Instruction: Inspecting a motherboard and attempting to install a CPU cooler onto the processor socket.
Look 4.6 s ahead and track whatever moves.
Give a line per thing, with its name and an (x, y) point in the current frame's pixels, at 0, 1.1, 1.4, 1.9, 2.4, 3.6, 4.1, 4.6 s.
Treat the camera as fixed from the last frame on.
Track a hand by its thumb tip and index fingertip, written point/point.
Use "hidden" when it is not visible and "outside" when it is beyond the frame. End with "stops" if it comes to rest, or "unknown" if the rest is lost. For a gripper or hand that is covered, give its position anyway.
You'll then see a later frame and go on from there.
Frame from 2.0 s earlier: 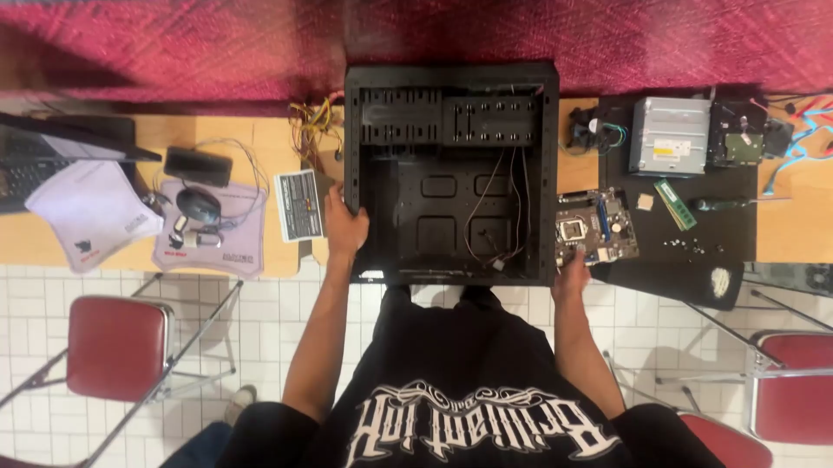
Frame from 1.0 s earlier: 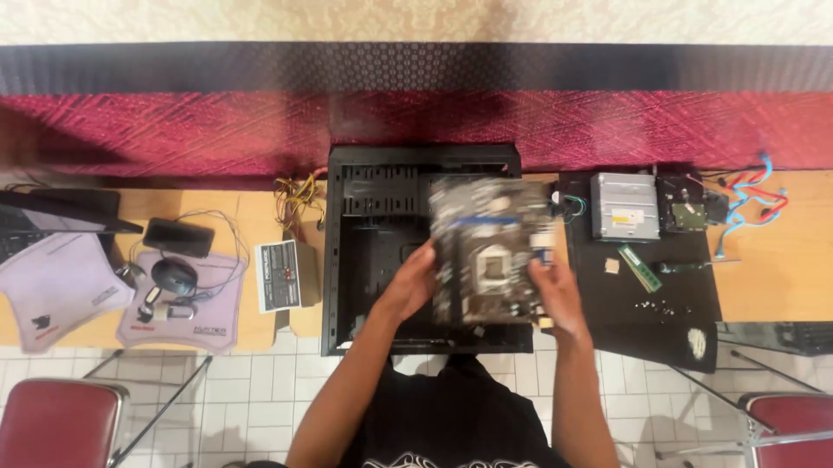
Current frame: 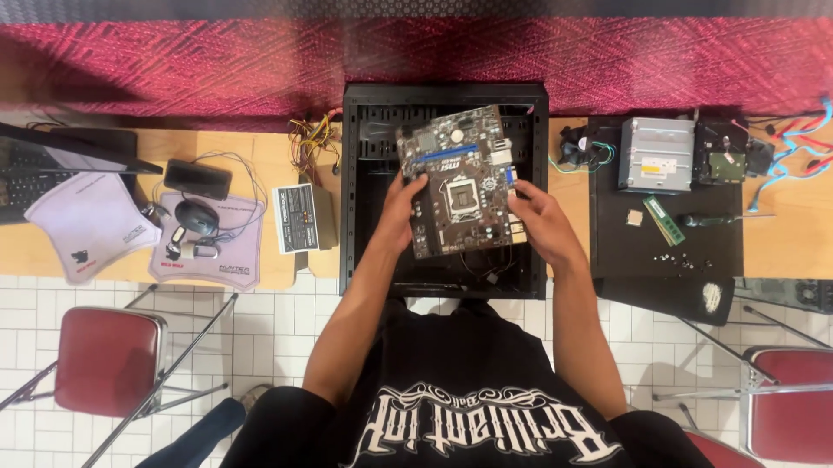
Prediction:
brown MSI motherboard: (459, 182) (444, 225) (438, 231) (437, 217) (451, 217) (461, 229) (473, 238) (474, 256)
small square CPU chip: (634, 217) (634, 217) (634, 217) (632, 213) (621, 228) stops
left hand: (429, 176)/(419, 161) (406, 208)/(409, 210) (393, 217)/(399, 220) (393, 202)/(395, 210) (413, 225)/(398, 214) (420, 215)/(406, 208) (441, 218)/(425, 214) (470, 217)/(448, 211)
right hand: (515, 196)/(512, 184) (595, 206)/(592, 198) (619, 230)/(637, 227) (603, 229)/(631, 213) (615, 240)/(630, 232) (612, 230)/(635, 224) (487, 224)/(503, 169) (480, 251)/(476, 209)

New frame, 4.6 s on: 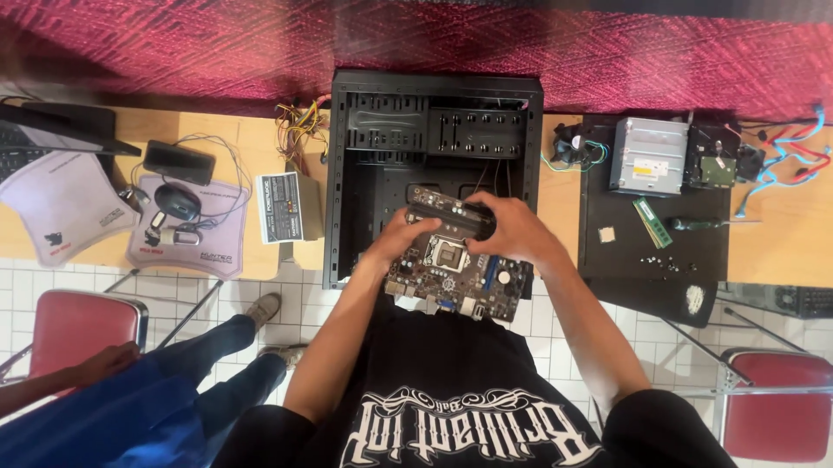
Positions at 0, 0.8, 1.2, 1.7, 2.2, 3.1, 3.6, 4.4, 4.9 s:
brown MSI motherboard: (459, 256) (453, 232) (449, 254) (448, 256) (447, 253) (439, 249) (447, 252) (451, 227) (461, 222)
small square CPU chip: (607, 234) (607, 234) (607, 234) (607, 234) (607, 234) (604, 233) (603, 232) (598, 230) (517, 188)
left hand: (456, 217)/(434, 208) (427, 181)/(433, 191) (446, 186)/(443, 194) (435, 198)/(438, 211) (414, 200)/(433, 215) (387, 218)/(401, 224) (391, 221)/(403, 225) (398, 196)/(411, 207) (415, 187)/(423, 199)
right hand: (466, 251)/(463, 208) (473, 224)/(500, 201) (464, 252)/(466, 230) (460, 225)/(475, 195) (459, 236)/(449, 215) (613, 222)/(635, 223) (597, 245)/(611, 240) (607, 223)/(618, 223) (513, 210)/(523, 170)

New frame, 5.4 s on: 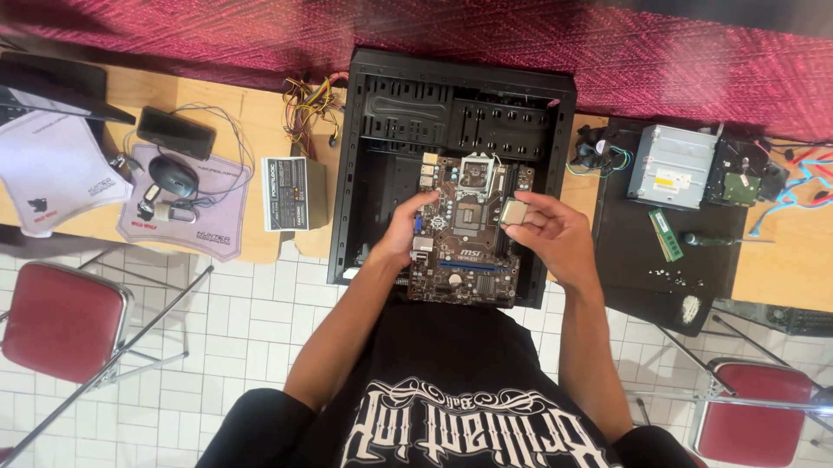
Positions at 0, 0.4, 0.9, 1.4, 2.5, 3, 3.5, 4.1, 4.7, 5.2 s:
brown MSI motherboard: (471, 231) (472, 240) (470, 253) (470, 257) (466, 258) (468, 258) (467, 260) (465, 264) (464, 258) (463, 257)
small square CPU chip: (514, 212) (491, 236) (484, 260) (464, 269) (464, 263) (486, 269) (465, 278) (462, 274) stops
left hand: (423, 194)/(431, 204) (425, 202)/(435, 210) (422, 218)/(434, 226) (423, 223)/(436, 230) (431, 221)/(442, 229) (421, 223)/(432, 232) (422, 225)/(433, 234) (432, 222)/(449, 233) (417, 222)/(429, 230) (414, 223)/(426, 230)
right hand: (507, 236)/(520, 196) (487, 252)/(497, 214) (489, 266)/(492, 231) (470, 271)/(467, 242) (468, 265)/(464, 236) (482, 272)/(485, 237) (472, 259)/(461, 243) stops

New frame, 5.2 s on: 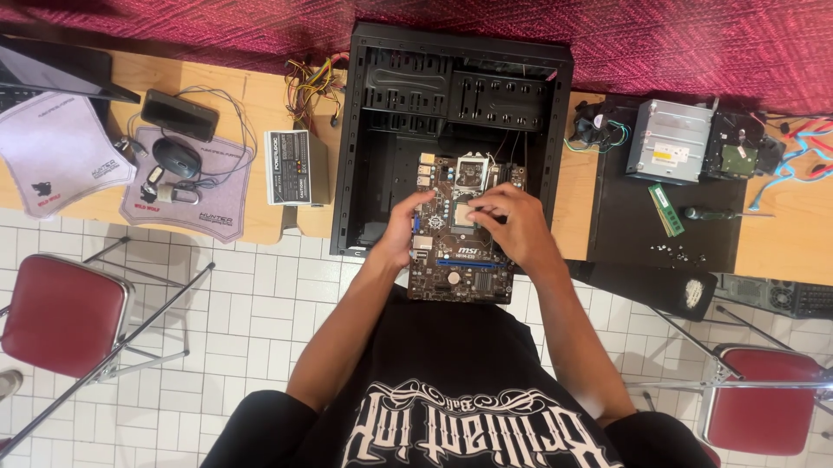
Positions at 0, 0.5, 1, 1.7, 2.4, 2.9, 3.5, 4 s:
left hand: (416, 195)/(429, 204) (416, 195)/(428, 203) (415, 196)/(428, 203) (414, 196)/(427, 204) (411, 192)/(423, 198) (437, 215)/(419, 203) (419, 215)/(409, 204) (428, 218)/(416, 206)
right hand: (471, 215)/(468, 203) (474, 218)/(486, 202) (474, 212)/(487, 197) (487, 185)/(483, 178) (470, 226)/(467, 222) (474, 226)/(472, 217) (482, 201)/(475, 204) (479, 220)/(519, 184)

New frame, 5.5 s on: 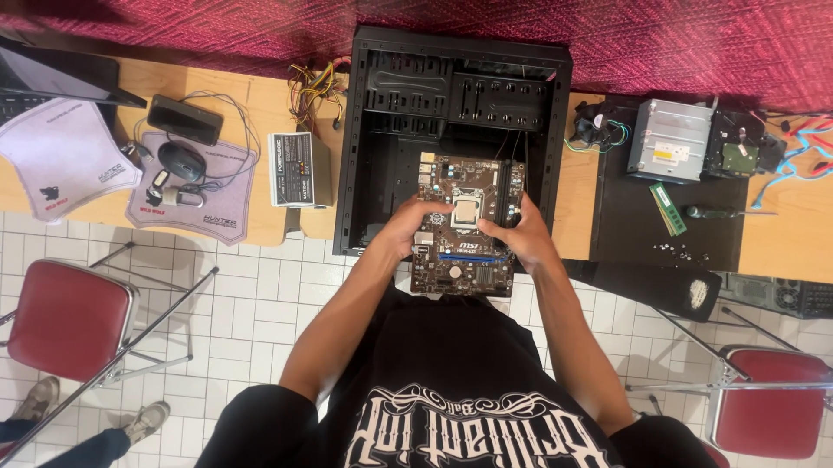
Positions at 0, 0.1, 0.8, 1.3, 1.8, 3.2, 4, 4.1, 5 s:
brown MSI motherboard: (467, 225) (468, 225) (473, 197) (452, 162) (463, 198) (463, 206) (463, 219) (464, 221) (463, 213)
small square CPU chip: (465, 209) (466, 210) (471, 180) (439, 153) (445, 200) (446, 207) (448, 220) (448, 224) (445, 214)
left hand: (449, 205)/(414, 198) (439, 208)/(421, 200) (447, 201)/(434, 188) (447, 188)/(403, 172) (395, 186)/(413, 188) (396, 155)/(395, 168) (406, 166)/(406, 190) (406, 167)/(404, 194) (392, 167)/(396, 181)
right hand: (493, 227)/(513, 205) (491, 225)/(511, 203) (522, 181)/(516, 171) (524, 192)/(518, 182) (536, 160)/(530, 158) (509, 181)/(522, 169) (532, 187)/(528, 173) (521, 197)/(512, 176) (572, 184)/(581, 175)

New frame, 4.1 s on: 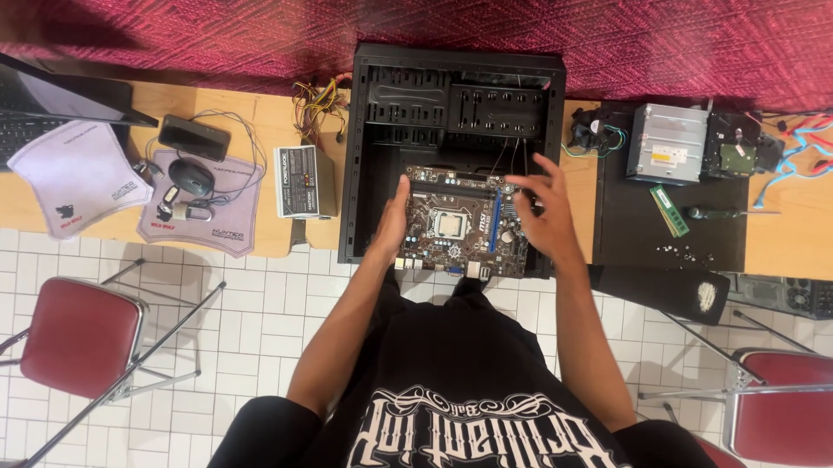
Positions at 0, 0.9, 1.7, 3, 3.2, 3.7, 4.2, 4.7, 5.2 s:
brown MSI motherboard: (465, 222) (463, 214) (454, 195) (454, 187) (455, 187) (455, 196) (447, 198) (462, 197) (466, 193)
small square CPU chip: (449, 225) (446, 216) (438, 196) (437, 189) (438, 190) (440, 199) (432, 199) (449, 197) (453, 194)
round CPU cooler with black fan: (586, 129) (586, 129) (588, 129) (577, 179) (575, 178) (580, 182) (587, 189) (670, 161) (604, 157)
left hand: (406, 170)/(405, 198) (392, 170)/(397, 186) (384, 149)/(386, 168) (379, 143)/(384, 159) (381, 144)/(383, 162) (380, 156)/(383, 170) (378, 152)/(378, 165) (399, 152)/(400, 156) (402, 142)/(400, 158)
right hand: (519, 197)/(510, 177) (570, 184)/(579, 175) (548, 154)/(566, 132) (558, 197)/(601, 187) (550, 204)/(597, 166) (557, 191)/(609, 178) (570, 186)/(597, 184) (710, 174)/(655, 142) (640, 166)/(604, 126)

